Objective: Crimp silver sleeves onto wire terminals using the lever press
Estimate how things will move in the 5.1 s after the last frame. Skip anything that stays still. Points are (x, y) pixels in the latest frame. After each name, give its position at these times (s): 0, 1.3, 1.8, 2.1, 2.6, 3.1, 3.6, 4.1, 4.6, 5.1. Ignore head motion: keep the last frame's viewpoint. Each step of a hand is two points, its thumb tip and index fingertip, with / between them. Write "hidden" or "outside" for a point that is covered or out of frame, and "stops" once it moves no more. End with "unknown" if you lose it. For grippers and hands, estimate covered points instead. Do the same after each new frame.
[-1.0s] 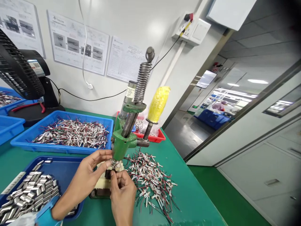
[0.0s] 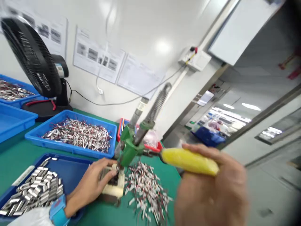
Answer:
press lever with yellow handle: (189, 161) (167, 116) (167, 116) (167, 116) (167, 116) (167, 116) (189, 160) (168, 115) stops
wire terminal with red and black leads: hidden (142, 155) (119, 167) (119, 168) (118, 169) (119, 169) (117, 176) (117, 170) hidden hidden
silver sleeve: hidden hidden hidden (96, 158) (120, 162) (119, 164) hidden hidden hidden hidden
wire terminal with red and black leads: hidden hidden hidden hidden hidden hidden hidden hidden (137, 158) (136, 165)
left hand: (116, 165)/(119, 161) (67, 149)/(69, 149) (66, 157)/(65, 160) (98, 159)/(95, 157) (120, 161)/(120, 161) (119, 163)/(121, 156) (117, 165)/(118, 160) (117, 164)/(118, 156) (115, 158)/(116, 157) (89, 168)/(94, 163)
right hand: (209, 109)/(187, 116) (142, 154)/(142, 154) (120, 170)/(116, 176) (116, 169)/(115, 181) (119, 170)/(116, 181) (129, 172)/(126, 178) (198, 112)/(186, 120) (133, 161)/(132, 159) (138, 160)/(137, 155) (136, 169)/(136, 168)

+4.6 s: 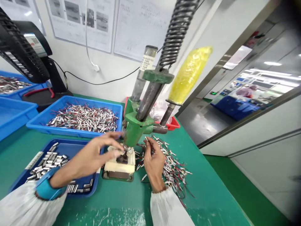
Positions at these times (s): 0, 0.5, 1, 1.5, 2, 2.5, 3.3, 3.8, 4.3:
wire terminal with red and black leads: (147, 141) (145, 149) (124, 155) (125, 154) (125, 154) (126, 154) (121, 154) (124, 155) hidden
silver sleeve: hidden hidden hidden (98, 150) (118, 147) (126, 148) hidden hidden hidden
left hand: (118, 144)/(120, 142) (95, 155)/(100, 149) (94, 157)/(97, 159) (95, 154)/(98, 157) (116, 148)/(117, 145) (125, 147)/(124, 151) (120, 150)/(122, 145) (120, 151)/(123, 144) unknown
right hand: (148, 143)/(147, 138) (145, 154)/(146, 152) (122, 154)/(122, 164) (123, 154)/(123, 166) (124, 154)/(123, 166) (126, 154)/(124, 166) (206, 19)/(180, 58) (161, 142)/(158, 136) (150, 150)/(145, 149)

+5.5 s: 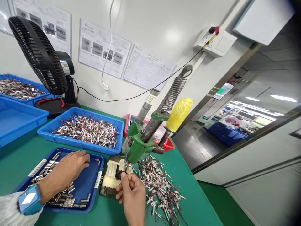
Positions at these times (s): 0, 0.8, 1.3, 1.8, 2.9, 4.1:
press lever with yellow handle: (179, 115) (179, 115) (179, 115) (190, 120) (179, 111) (179, 111)
wire terminal with red and black leads: hidden hidden hidden hidden (146, 164) (128, 170)
left hand: (88, 162)/(87, 166) (127, 162)/(125, 153) (126, 166)/(125, 156) (122, 166)/(124, 161) (104, 150)/(101, 149) (115, 165)/(112, 161)
right hand: (123, 171)/(120, 184) (125, 173)/(121, 187) (129, 177)/(124, 186) (216, 104)/(180, 111) (147, 167)/(146, 162) (130, 170)/(124, 182)

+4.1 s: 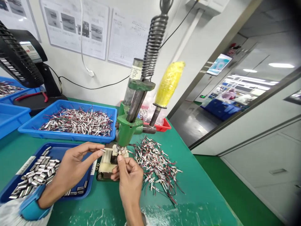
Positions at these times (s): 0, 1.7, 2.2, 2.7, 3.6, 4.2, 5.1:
press lever with yellow handle: (169, 85) hidden hidden (170, 75) (168, 85) stops
wire terminal with red and black leads: (119, 154) hidden hidden (101, 131) hidden hidden hidden
silver sleeve: (103, 150) hidden hidden (102, 131) hidden hidden hidden
wire terminal with red and black leads: hidden hidden hidden hidden hidden (126, 159) (118, 155)
silver sleeve: hidden hidden hidden hidden (90, 152) (94, 148) (112, 148)

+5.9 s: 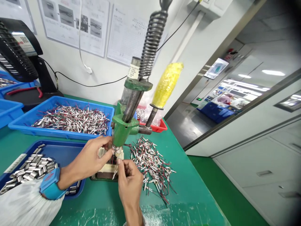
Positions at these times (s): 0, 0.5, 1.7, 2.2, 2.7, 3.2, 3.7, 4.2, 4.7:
press lever with yellow handle: (167, 85) (167, 85) (167, 85) (167, 85) (167, 85) (167, 85) (167, 85) (167, 85) (207, 142)
wire terminal with red and black leads: hidden hidden (126, 170) (121, 160) (113, 155) (113, 155) (113, 155) (112, 156) (110, 163)
silver sleeve: hidden hidden hidden hidden (86, 159) (103, 149) (113, 150) hidden hidden
left hand: (112, 148)/(115, 150) (109, 150)/(112, 145) (98, 139)/(100, 135) (76, 187)/(76, 189) (85, 161)/(89, 152) (101, 148)/(103, 145) (114, 148)/(117, 143) (110, 151)/(113, 142) (108, 153)/(112, 148)
right hand: (119, 160)/(117, 168) (171, 85)/(172, 87) (130, 177)/(126, 167) (121, 163)/(121, 161) (110, 155)/(111, 166) (111, 155)/(111, 166) (113, 156)/(111, 167) (140, 145)/(141, 147) (229, 125)/(199, 110)

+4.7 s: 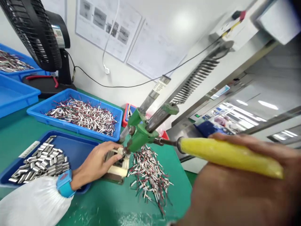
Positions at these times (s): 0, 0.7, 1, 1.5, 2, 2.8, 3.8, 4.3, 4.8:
press lever with yellow handle: (228, 156) (191, 98) (191, 98) (191, 98) (191, 98) (191, 98) (191, 98) (191, 98) (225, 148)
wire terminal with red and black leads: (122, 158) (124, 153) (123, 153) (132, 153) hidden hidden hidden hidden hidden
wire terminal with red and black leads: hidden hidden (156, 149) (166, 151) (159, 159) (129, 152) (122, 152) (124, 154) (124, 157)
silver sleeve: hidden hidden hidden hidden hidden (92, 158) (124, 146) (125, 147) hidden
left hand: (122, 149)/(124, 145) (124, 148)/(123, 144) (124, 149)/(122, 142) (137, 152)/(130, 153) (91, 139)/(88, 136) (92, 160)/(92, 160) (129, 145)/(129, 138) (123, 148)/(123, 140) (122, 148)/(123, 144)
right hand: (256, 146)/(220, 126) (137, 149)/(136, 148) (159, 147)/(154, 148) (168, 152)/(162, 150) (161, 160)/(160, 160) (131, 159)/(131, 155) (123, 155)/(120, 166) (156, 151)/(153, 150) (288, 119)/(263, 122)

